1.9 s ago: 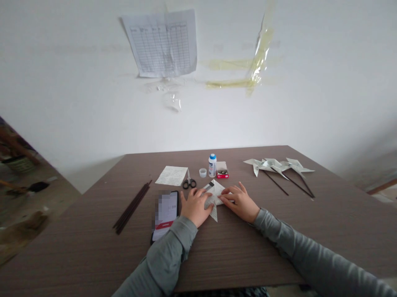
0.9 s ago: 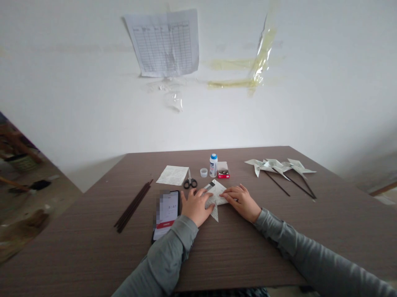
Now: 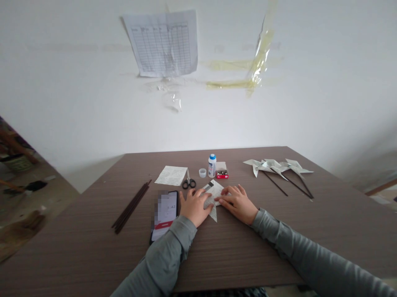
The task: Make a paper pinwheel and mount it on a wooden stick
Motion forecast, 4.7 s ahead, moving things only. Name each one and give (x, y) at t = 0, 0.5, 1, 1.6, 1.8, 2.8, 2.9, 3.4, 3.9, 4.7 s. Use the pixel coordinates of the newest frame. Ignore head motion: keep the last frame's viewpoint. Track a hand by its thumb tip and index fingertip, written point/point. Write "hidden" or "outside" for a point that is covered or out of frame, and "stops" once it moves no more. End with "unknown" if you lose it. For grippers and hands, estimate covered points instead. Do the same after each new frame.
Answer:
left hand: (209, 205)/(213, 197) (209, 205)/(213, 197) (209, 206)/(213, 197) (208, 206)/(212, 193) (206, 205)/(210, 193) (201, 202)/(208, 197) (201, 202)/(208, 196) (200, 202)/(207, 197) (198, 202)/(204, 195) (197, 202)/(203, 196)
right hand: (219, 200)/(213, 201) (220, 198)/(214, 200) (220, 199)/(218, 203) (224, 196)/(214, 194) (224, 197)/(215, 196) (226, 200)/(216, 198) (225, 201)/(216, 198) (226, 200)/(218, 190) (227, 185)/(217, 177) (218, 174)/(205, 167)

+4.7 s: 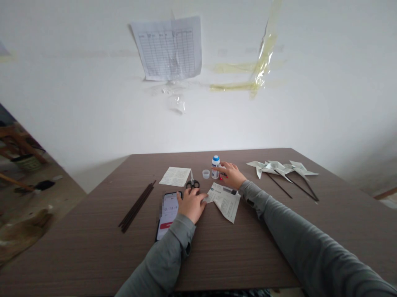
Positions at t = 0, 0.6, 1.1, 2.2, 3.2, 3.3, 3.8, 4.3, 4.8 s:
white glue bottle with blue top: (216, 167) (217, 165) (232, 173) (225, 186) (226, 185) (225, 187) (232, 179) (235, 179) (236, 175)
right hand: (222, 175)/(210, 168) (227, 173)/(210, 164) (237, 176)/(225, 167) (220, 191)/(224, 193) (221, 191)/(226, 193) (221, 192)/(225, 194) (224, 184)/(228, 185) (239, 179)/(228, 170) (237, 177)/(230, 173)

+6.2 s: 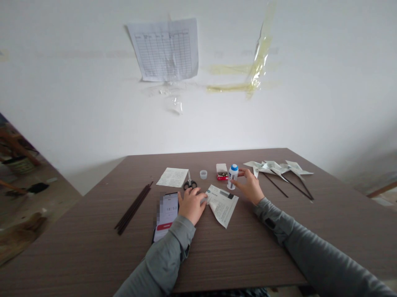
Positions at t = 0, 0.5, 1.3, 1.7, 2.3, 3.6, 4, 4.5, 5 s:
white glue bottle with blue top: (233, 177) (231, 175) (213, 167) stops
left hand: (202, 202)/(208, 198) (202, 202)/(207, 199) (202, 203)/(207, 199) (202, 203)/(206, 198) (201, 204)/(206, 199) (207, 198)/(210, 197) (213, 206)/(211, 197) (215, 211)/(213, 198) (213, 212)/(213, 198)
right hand: (229, 176)/(236, 173) (226, 175)/(231, 174) (210, 168)/(213, 167) (210, 170)/(211, 167) (220, 175)/(220, 174) (226, 211)/(220, 207) (233, 207)/(220, 205) (226, 215)/(220, 206) (232, 207)/(220, 205)

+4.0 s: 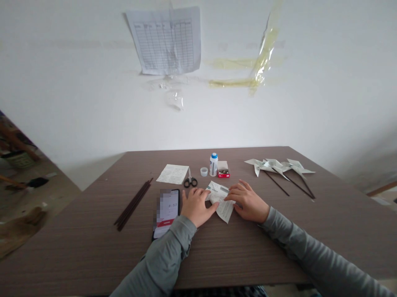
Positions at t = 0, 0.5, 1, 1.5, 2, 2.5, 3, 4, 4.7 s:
left hand: (214, 203)/(212, 194) (217, 208)/(214, 195) (215, 209)/(215, 195) (214, 210)/(214, 194) (215, 211)/(215, 194) (214, 211)/(215, 194) (215, 211)/(219, 198) (216, 211)/(219, 202) (216, 210)/(219, 202)
right hand: (235, 205)/(222, 203) (228, 212)/(222, 204) (234, 204)/(222, 202) (226, 202)/(226, 206) (225, 198)/(226, 197) (225, 199)/(222, 201) stops

